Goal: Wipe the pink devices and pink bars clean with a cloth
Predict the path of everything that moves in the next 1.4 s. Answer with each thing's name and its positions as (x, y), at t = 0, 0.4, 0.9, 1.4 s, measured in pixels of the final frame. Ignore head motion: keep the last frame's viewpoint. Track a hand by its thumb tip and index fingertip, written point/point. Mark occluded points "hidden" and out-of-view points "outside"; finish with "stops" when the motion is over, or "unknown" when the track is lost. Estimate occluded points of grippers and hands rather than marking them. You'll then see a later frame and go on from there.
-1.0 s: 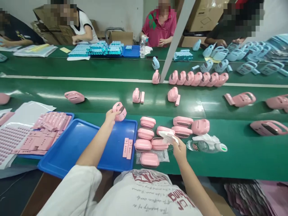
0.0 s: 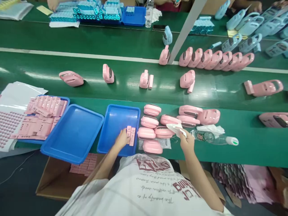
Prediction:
white cloth: (177, 129) (180, 134) (169, 142) (152, 146)
pink bar: (128, 135) (129, 135) (155, 167) (141, 162)
right hand: (179, 132)/(175, 128) (183, 134)/(180, 126) (173, 143)/(163, 133) (148, 161)/(138, 151)

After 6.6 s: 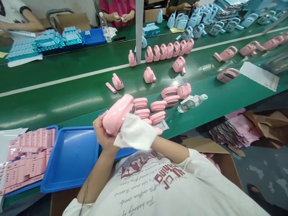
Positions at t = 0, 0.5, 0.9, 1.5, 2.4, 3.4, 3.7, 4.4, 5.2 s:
white cloth: (135, 133) (127, 107) (140, 100) (131, 105) (165, 122) (137, 116) (126, 118) (146, 125) (142, 134)
pink device with handle: hidden hidden (118, 120) (102, 118) hidden (90, 88) stops
pink bar: (132, 134) (132, 134) (132, 134) (132, 134) (132, 134) (125, 130) (123, 139) (91, 99) (101, 103)
empty blue tray: (72, 158) (72, 158) (72, 158) (72, 158) (72, 158) (72, 158) (72, 158) (72, 158) (78, 160)
left hand: (122, 125)/(105, 114) (134, 145)/(115, 118) (113, 114)/(115, 108) (105, 113)/(114, 111) unknown
right hand: (125, 132)/(123, 123) (137, 143)/(129, 106) (138, 105)/(133, 94) (130, 116)/(123, 111) (170, 119)/(168, 118) (140, 115)/(137, 113) (122, 135)/(116, 129) (151, 119)/(148, 120) (139, 127)/(139, 130)

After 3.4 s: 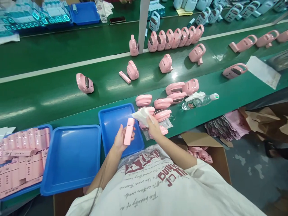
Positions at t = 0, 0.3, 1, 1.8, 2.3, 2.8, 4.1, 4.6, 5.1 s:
white cloth: (142, 116) (130, 118) (151, 125) (147, 135) (159, 139) (169, 138) (130, 153) (96, 169) (80, 163)
pink bar: (129, 131) (127, 141) (87, 95) (99, 99) stops
empty blue tray: (72, 158) (72, 158) (72, 158) (77, 159) (93, 148) (118, 136) (118, 150) (116, 187) (109, 186)
blue plastic tray: (119, 129) (119, 129) (119, 129) (119, 129) (119, 129) (119, 129) (117, 154) (113, 192) (107, 191)
blue tray of pink bars: (23, 162) (23, 162) (23, 162) (23, 162) (23, 162) (23, 162) (23, 162) (23, 162) (42, 164)
left hand: (125, 123)/(134, 124) (122, 125)/(131, 131) (85, 91)/(86, 92) (101, 157)/(99, 151) (109, 148)/(109, 144) (140, 139)/(136, 137) (105, 186)/(106, 184) outside unknown
right hand: (147, 116)/(141, 112) (126, 137)/(119, 131) (157, 119)/(152, 119) (144, 129)/(143, 130) (158, 130)/(155, 131) (167, 130)/(164, 130) (121, 147)/(123, 142) (83, 170)/(87, 161) (59, 162)/(69, 153)

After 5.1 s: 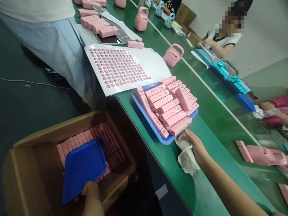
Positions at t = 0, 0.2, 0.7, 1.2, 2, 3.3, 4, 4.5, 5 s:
white cloth: (187, 157) (186, 151) (179, 142) (174, 142) (208, 191) outside outside hidden hidden
empty blue tray: (101, 182) (100, 176) (98, 163) (98, 163) (98, 163) (98, 163) hidden hidden hidden
blue plastic tray: (103, 189) (101, 183) (99, 169) (99, 169) (99, 169) hidden hidden hidden hidden
blue tray of pink bars: (166, 108) (164, 108) (163, 103) (160, 104) (189, 141) (227, 175) stops
right hand: (184, 131)/(180, 131) (185, 126)/(181, 129) (178, 118)/(180, 122) (177, 118)/(173, 118) (209, 163)/(202, 160) outside outside unknown

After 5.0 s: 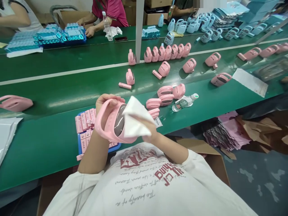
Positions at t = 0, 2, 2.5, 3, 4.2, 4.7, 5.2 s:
white cloth: (136, 119) hidden hidden (131, 124) (154, 100) (155, 102) (141, 97)
pink device with handle: (115, 122) (126, 110) (134, 111) (126, 106) (100, 80) (105, 78) (105, 78)
left hand: (120, 102)/(115, 101) (133, 131)/(117, 104) (121, 112)/(127, 103) (113, 106)/(129, 105) (107, 87)/(99, 86) (105, 99)/(101, 98) (110, 112)/(107, 107)

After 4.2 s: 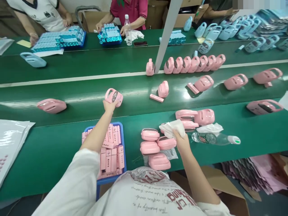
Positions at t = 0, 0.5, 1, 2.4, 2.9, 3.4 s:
white cloth: (174, 128) (174, 130) (159, 125) (159, 151) (163, 133) (168, 130)
pink bar: hidden hidden hidden (143, 170) (130, 132) (115, 96)
left hand: (120, 102)/(112, 99) (116, 113)/(111, 111) (120, 131)/(117, 124) (135, 145)/(146, 149) (129, 123)/(133, 124) unknown
right hand: (172, 129)/(170, 127) (173, 130)/(172, 129) (159, 126)/(157, 126) (156, 166)/(144, 151) (168, 134)/(162, 128) (170, 128)/(167, 127)

